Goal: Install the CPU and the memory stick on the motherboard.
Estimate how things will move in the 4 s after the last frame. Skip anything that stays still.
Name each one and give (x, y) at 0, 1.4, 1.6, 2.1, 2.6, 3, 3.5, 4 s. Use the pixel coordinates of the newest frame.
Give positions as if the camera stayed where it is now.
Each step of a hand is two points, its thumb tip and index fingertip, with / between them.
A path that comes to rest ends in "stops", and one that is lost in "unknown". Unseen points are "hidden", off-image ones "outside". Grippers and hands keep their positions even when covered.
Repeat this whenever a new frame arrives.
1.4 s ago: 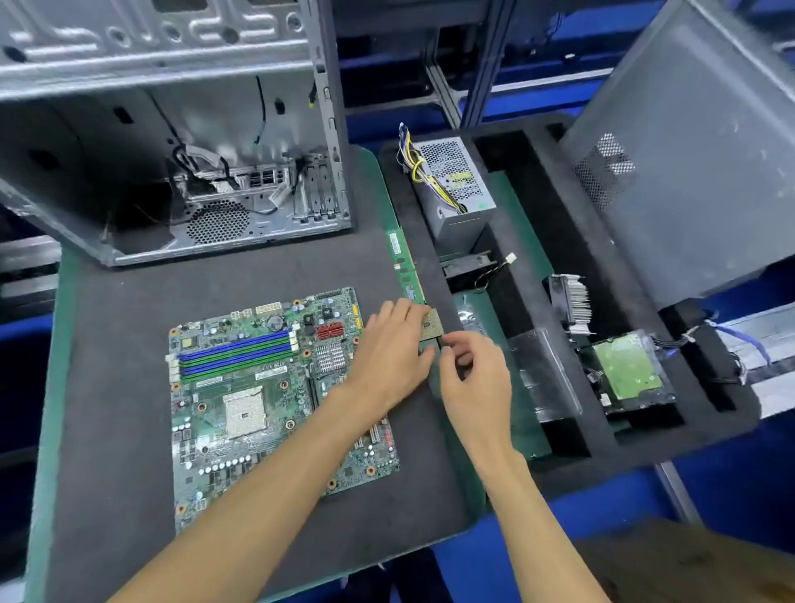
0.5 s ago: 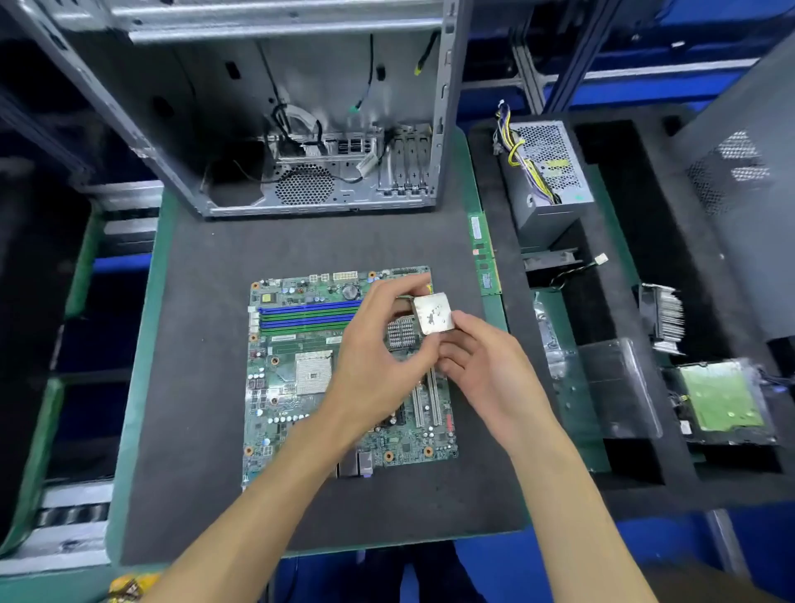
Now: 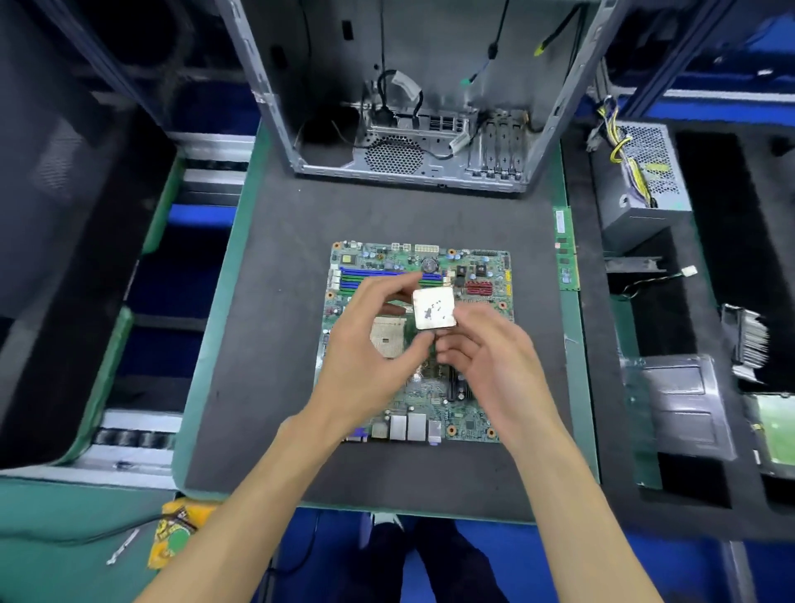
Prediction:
square silver CPU chip: (434, 307) (384, 368) (358, 353) (381, 337) stops
left hand: (426, 334)/(420, 274) (379, 385)/(381, 347) (356, 371)/(356, 336) (378, 355)/(380, 321) (385, 357)/(386, 323) (385, 353)/(386, 322) (390, 350)/(389, 320) (388, 329)/(389, 320)
right hand: (452, 313)/(444, 312) (398, 353)/(384, 375) (417, 340)/(407, 326) (400, 317)/(404, 309) stops

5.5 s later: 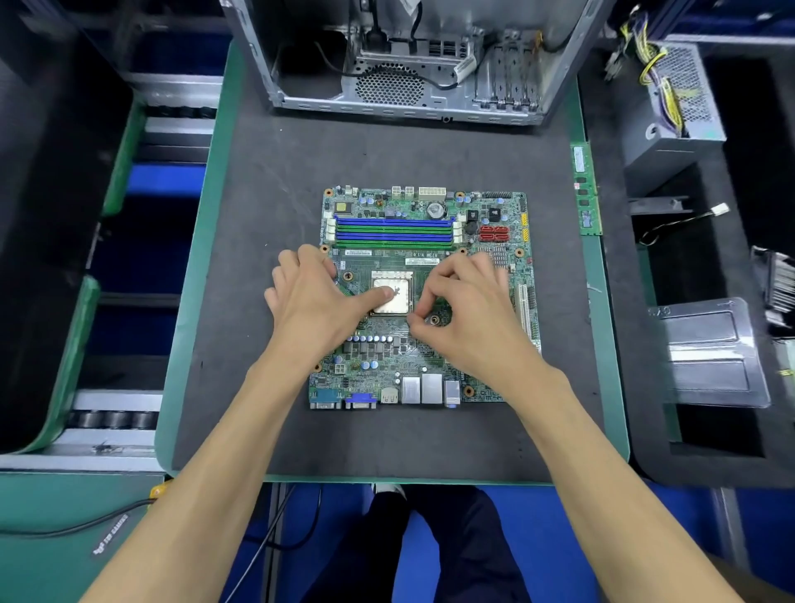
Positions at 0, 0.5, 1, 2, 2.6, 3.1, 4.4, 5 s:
green memory stick: (586, 188) (586, 188) (586, 188) (591, 180) (603, 168) (602, 129) (395, 190) (394, 197)
left hand: (392, 286)/(331, 270) (391, 286)/(333, 273) (447, 248)/(435, 236) (562, 195)/(566, 190) (558, 191)/(565, 183) (540, 167)/(542, 198) (325, 204)/(345, 169) (322, 205)/(334, 206)
right hand: (408, 318)/(423, 319) (403, 315)/(419, 326) (512, 253)/(507, 253) (592, 197)/(602, 193) (602, 187)/(604, 188) (587, 164)/(598, 164) (415, 183)/(417, 176) (415, 192)/(414, 186)

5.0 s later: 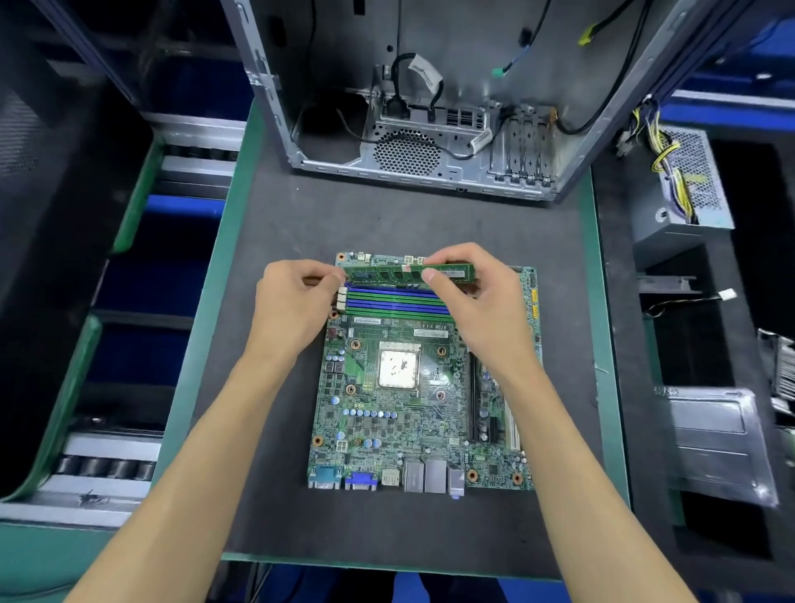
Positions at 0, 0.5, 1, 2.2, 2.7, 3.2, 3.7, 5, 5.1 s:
green memory stick: (407, 274) (404, 273) (403, 275) (419, 285) (417, 286) (393, 286) (391, 288) (417, 284) (417, 284)
left hand: (334, 271)/(347, 275) (331, 271)/(343, 275) (341, 289)/(354, 276) (401, 281)/(409, 278) (391, 288)/(399, 260) (317, 280)/(336, 276) (348, 262)/(346, 289) (461, 279)/(457, 292) (459, 280)/(458, 294)
right hand: (429, 271)/(428, 266) (424, 271)/(422, 266) (422, 271)/(420, 266) (485, 291)/(471, 283) (464, 278)/(460, 283) (373, 264)/(373, 265) (356, 269)/(366, 277) (477, 282)/(477, 311) (472, 278)/(478, 312)

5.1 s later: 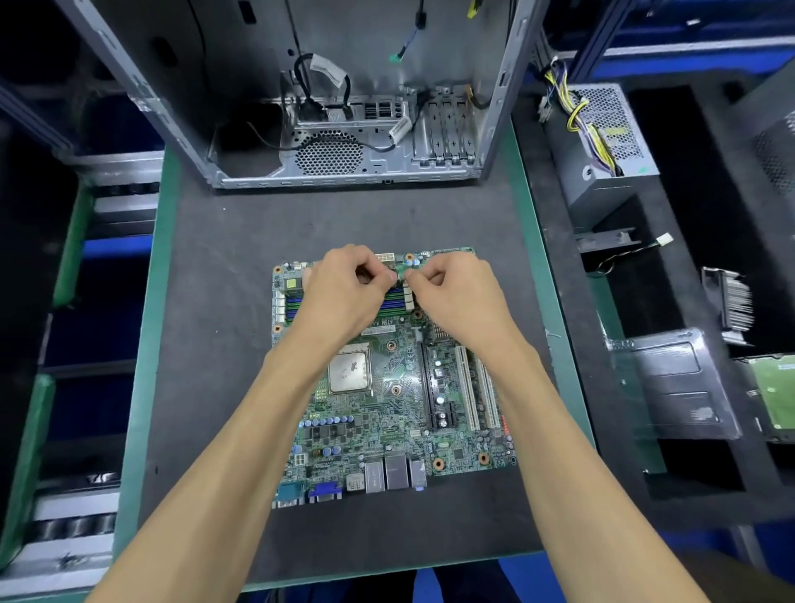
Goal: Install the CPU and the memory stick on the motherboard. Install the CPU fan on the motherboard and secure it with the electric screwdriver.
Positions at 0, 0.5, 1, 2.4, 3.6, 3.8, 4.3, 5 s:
green memory stick: (347, 283) (347, 282) (348, 282) (330, 269) stops
black CPU fan with heatsink: (728, 305) (728, 305) (728, 305) (728, 305) (728, 305) (728, 305) (728, 305) (704, 308)
left hand: (393, 272)/(391, 286) (390, 269)/(389, 282) (375, 279)/(381, 278) (286, 339)/(260, 325) (399, 311)/(391, 284) (527, 330)/(531, 306) (743, 350)/(748, 323) (742, 302)/(747, 265)
right hand: (408, 267)/(420, 300) (413, 270)/(413, 293) (415, 273)/(407, 281) (456, 318)/(483, 296) (515, 308)/(535, 294) (631, 326)/(652, 321) outside (719, 331)/(719, 247)

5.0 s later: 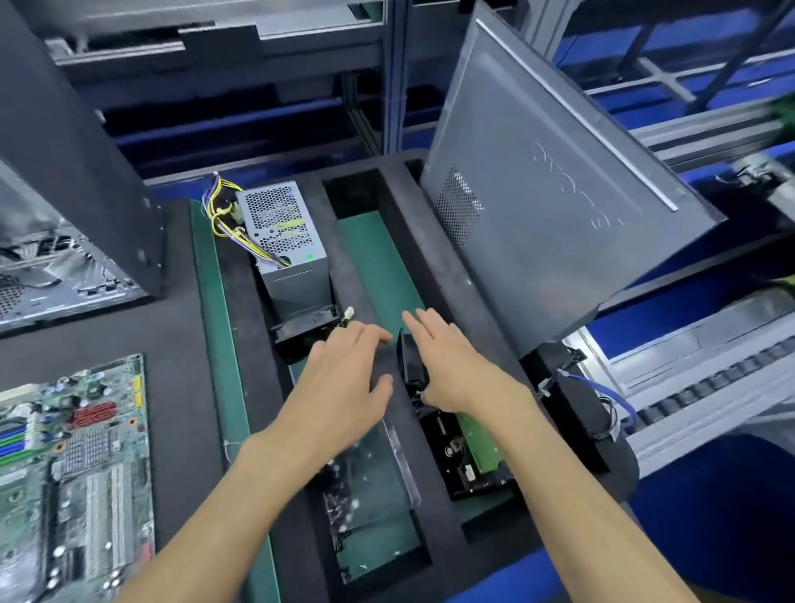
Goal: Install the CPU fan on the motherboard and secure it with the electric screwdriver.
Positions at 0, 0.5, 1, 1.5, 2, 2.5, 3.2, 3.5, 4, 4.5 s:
black CPU fan with heatsink: (416, 364) (415, 361) (422, 355) (409, 290) (254, 311) outside outside outside outside outside
left hand: (391, 368)/(393, 330) (375, 369)/(383, 337) (365, 366)/(374, 332) (365, 350)/(342, 288) (147, 346)/(187, 326) outside outside outside outside outside
right hand: (431, 384)/(408, 307) (415, 391)/(406, 327) (425, 401)/(417, 321) (404, 344)/(434, 240) (230, 382)/(306, 280) outside/(48, 355) outside outside outside (54, 478)/(53, 432)

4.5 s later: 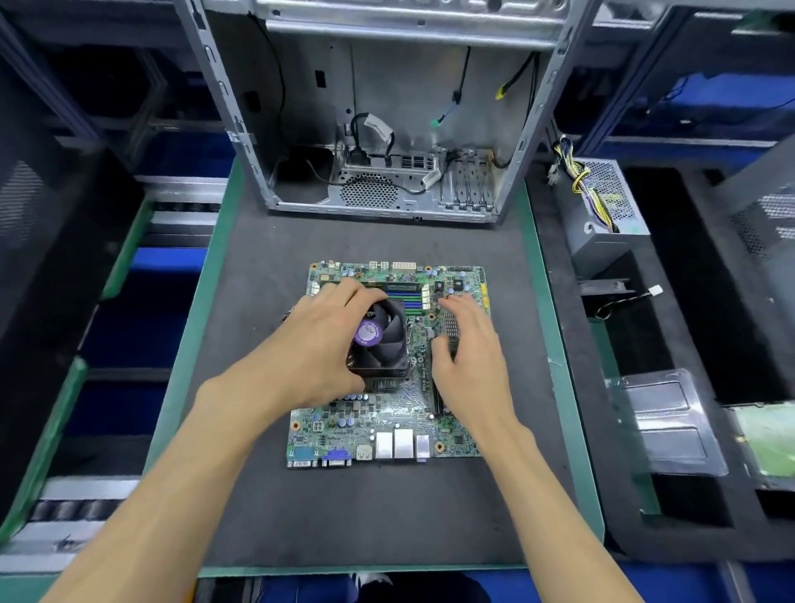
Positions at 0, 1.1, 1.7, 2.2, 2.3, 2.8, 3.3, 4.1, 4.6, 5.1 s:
left hand: (367, 384)/(387, 292) (370, 389)/(385, 298) (375, 393)/(382, 298) (375, 391)/(383, 295) (377, 391)/(383, 294) (346, 380)/(330, 290) (57, 560)/(40, 501) outside outside outside
right hand: (444, 336)/(442, 302) (442, 341)/(433, 318) (442, 341)/(432, 321) (441, 342)/(433, 320) (442, 339)/(435, 317) (399, 298)/(385, 273) (70, 483)/(24, 466) outside outside outside

